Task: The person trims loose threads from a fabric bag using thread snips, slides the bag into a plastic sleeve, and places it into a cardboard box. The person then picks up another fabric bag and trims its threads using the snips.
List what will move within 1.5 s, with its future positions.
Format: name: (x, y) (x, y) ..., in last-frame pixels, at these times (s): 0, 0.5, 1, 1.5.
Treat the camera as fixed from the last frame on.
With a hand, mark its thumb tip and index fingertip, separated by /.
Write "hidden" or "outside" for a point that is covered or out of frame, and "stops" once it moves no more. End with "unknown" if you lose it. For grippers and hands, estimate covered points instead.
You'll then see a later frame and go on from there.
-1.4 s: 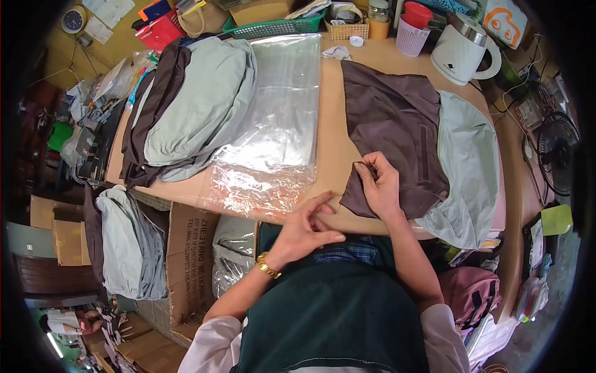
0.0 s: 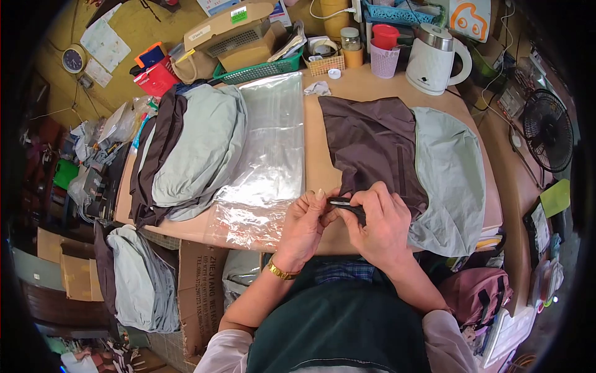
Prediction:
black thread snips: (345, 202) (378, 188) (364, 195) (367, 195)
left hand: (317, 191)/(328, 201) (305, 196)/(318, 203) (326, 212)/(327, 206) (300, 207)/(303, 217)
right hand: (346, 211)/(358, 203) (361, 184)/(376, 164) (348, 195)/(356, 175) (357, 193)/(364, 181)

